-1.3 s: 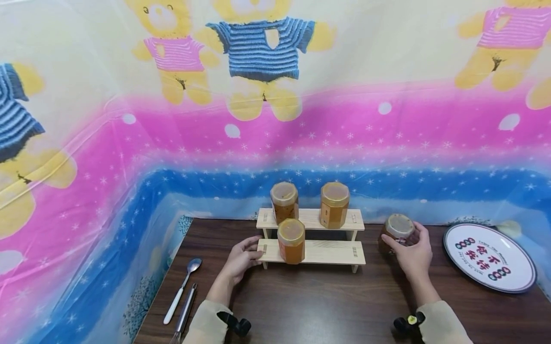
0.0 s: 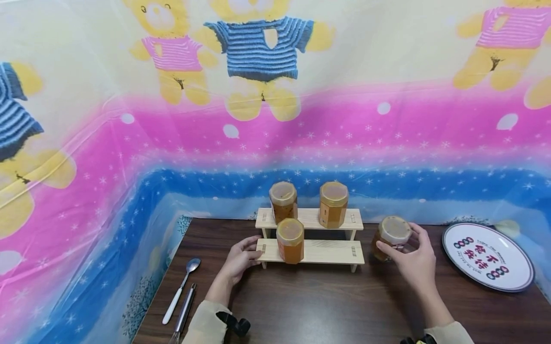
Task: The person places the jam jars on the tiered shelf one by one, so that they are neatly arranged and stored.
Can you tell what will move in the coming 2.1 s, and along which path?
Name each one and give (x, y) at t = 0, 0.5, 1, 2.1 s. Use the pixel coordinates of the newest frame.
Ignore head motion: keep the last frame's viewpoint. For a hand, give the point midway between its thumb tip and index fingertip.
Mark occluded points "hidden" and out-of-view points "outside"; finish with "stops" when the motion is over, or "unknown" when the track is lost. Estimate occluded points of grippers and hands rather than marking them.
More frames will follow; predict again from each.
dark jam jar with pale lid: (391, 238) (374, 241) (353, 243) (327, 243)
right hand: (382, 229) (365, 232) (345, 234) (318, 234)

